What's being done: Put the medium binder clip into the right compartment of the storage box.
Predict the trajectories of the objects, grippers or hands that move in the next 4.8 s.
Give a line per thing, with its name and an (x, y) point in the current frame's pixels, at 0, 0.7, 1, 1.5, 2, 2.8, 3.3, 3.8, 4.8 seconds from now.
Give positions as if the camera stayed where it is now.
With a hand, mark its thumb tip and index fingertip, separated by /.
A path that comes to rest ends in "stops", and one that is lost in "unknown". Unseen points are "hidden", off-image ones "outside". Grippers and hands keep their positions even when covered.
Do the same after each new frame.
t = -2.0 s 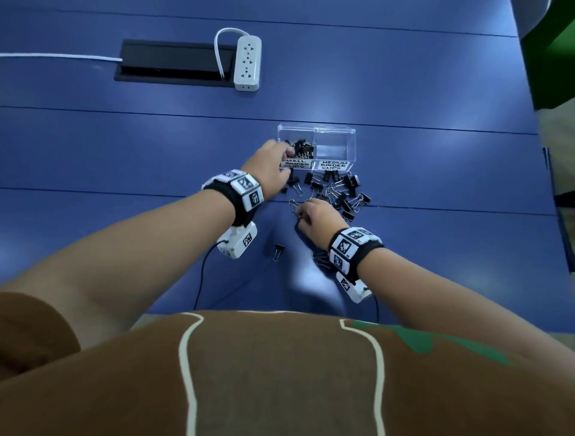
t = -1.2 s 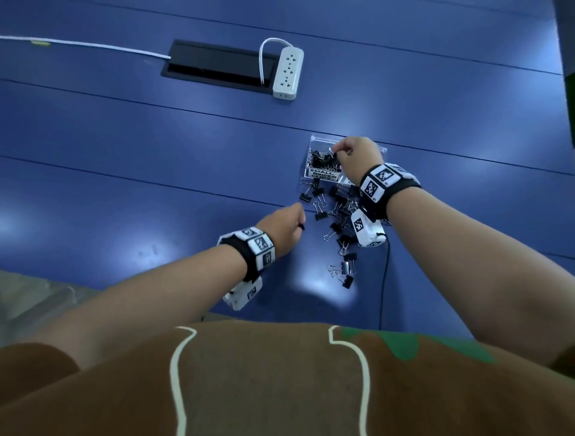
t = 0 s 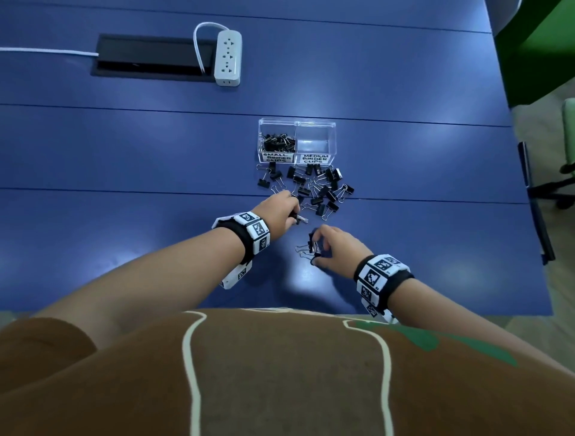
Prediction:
medium black binder clip: (314, 254) (317, 236) (317, 236) (311, 224) (322, 131) (322, 143) (322, 143) (322, 143) hidden
left hand: (295, 218)/(295, 210) (260, 205)/(273, 206) (271, 215)/(277, 209) (280, 220)/(275, 211) (283, 187)/(284, 177) (316, 147)/(317, 125) (315, 205)/(320, 190) (304, 207)/(315, 200) (316, 161)/(324, 155)
right hand: (314, 260)/(316, 242) (316, 212)/(317, 202) (319, 209)/(315, 205) (314, 225)/(310, 223) (329, 132)/(321, 130) (338, 197)/(343, 182) (340, 208)/(347, 203) (333, 176)/(343, 171) (344, 206)/(336, 201)

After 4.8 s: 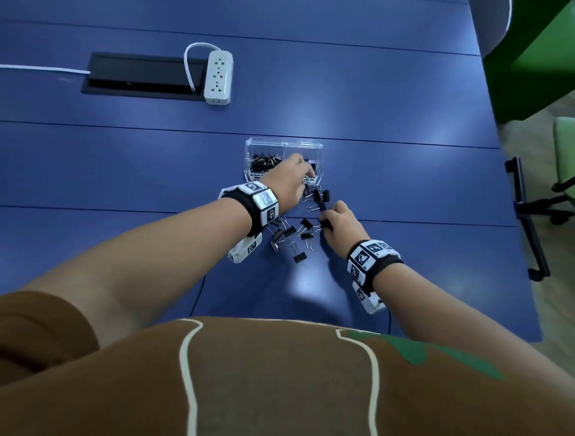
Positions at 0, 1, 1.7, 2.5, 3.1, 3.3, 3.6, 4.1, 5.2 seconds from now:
medium black binder clip: hidden hidden hidden hidden (325, 210) (323, 215) (322, 218) (331, 188) hidden
left hand: (301, 184)/(310, 177) (264, 201)/(258, 192) (252, 208)/(247, 202) (290, 170)/(286, 169) (294, 178)/(300, 172) (287, 222)/(285, 214) (273, 233)/(277, 221) (296, 167)/(298, 162) (261, 249)/(264, 238)
right hand: (330, 228)/(323, 221) (303, 197)/(309, 193) (285, 209)/(273, 199) (324, 161)/(318, 159) (322, 214)/(327, 205) (323, 218)/(325, 212) (324, 220)/(319, 216) (332, 190)/(330, 187) (308, 231)/(305, 218)

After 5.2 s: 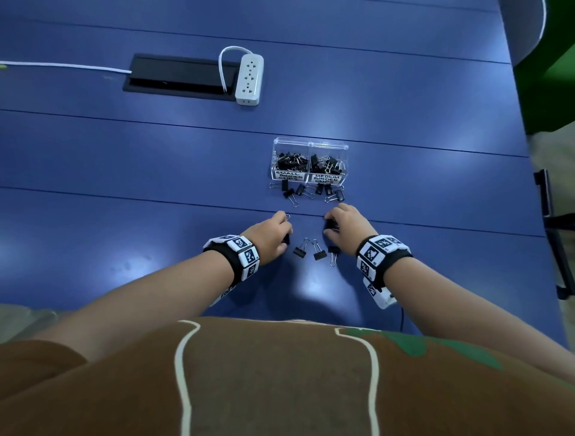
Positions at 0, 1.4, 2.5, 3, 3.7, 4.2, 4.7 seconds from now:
medium black binder clip: (320, 254) (320, 254) (320, 254) (313, 250) (330, 159) hidden hidden
medium black binder clip: (334, 251) (327, 156) hidden hidden hidden hidden hidden
medium black binder clip: (299, 252) (304, 201) hidden hidden hidden hidden hidden
left hand: (283, 244)/(286, 234) (301, 207)/(304, 205) (297, 217)/(293, 208) (285, 221)/(284, 205) (282, 214)/(282, 203) (279, 213)/(288, 203) (289, 222)/(291, 203)
right hand: (329, 229)/(327, 216) (327, 157)/(327, 155) (335, 234)/(337, 235) (319, 253)/(318, 251) (330, 161)/(331, 156) (337, 204)/(326, 186) (323, 210)/(326, 202)

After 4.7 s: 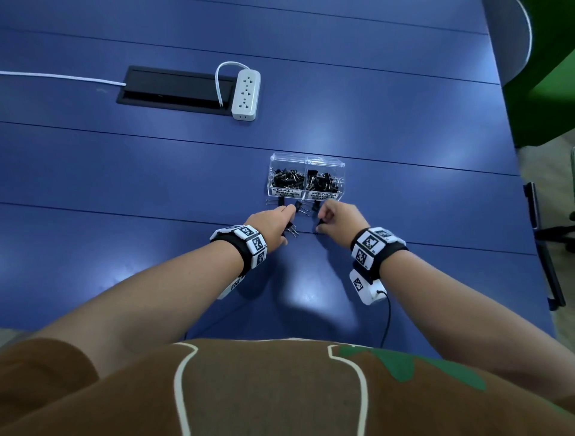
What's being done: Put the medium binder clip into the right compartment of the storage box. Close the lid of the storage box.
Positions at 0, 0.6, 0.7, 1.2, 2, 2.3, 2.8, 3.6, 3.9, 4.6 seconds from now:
medium black binder clip: (290, 228) (297, 249) (297, 249) (297, 249) (286, 235) (272, 213) (276, 224) (271, 212) (313, 178) hidden
medium black binder clip: (281, 200) (281, 200) (281, 200) (281, 200) (281, 200) (281, 200) (281, 200) (297, 213) (329, 221) hidden
medium black binder clip: hidden hidden hidden (337, 229) (299, 212) (302, 222) (312, 217) hidden hidden hidden
medium black binder clip: (298, 206) (298, 210) (304, 203) (315, 185) hidden hidden hidden hidden hidden hidden
left hand: (285, 241)/(287, 221) (291, 216)/(296, 214) (299, 201)/(305, 199) (310, 192)/(318, 185) (282, 235)/(285, 227) (270, 212)/(265, 196) (273, 221)/(272, 218) (271, 213)/(271, 210) (310, 180)/(311, 176) (286, 157)/(286, 154)
right hand: (319, 228)/(323, 221) (322, 214)/(316, 209) (325, 218)/(322, 216) (335, 230)/(337, 227) (309, 201)/(302, 201) (304, 226)/(304, 217) (311, 219)/(308, 216) (303, 219)/(300, 213) (322, 224)/(323, 223) (339, 170)/(340, 166)

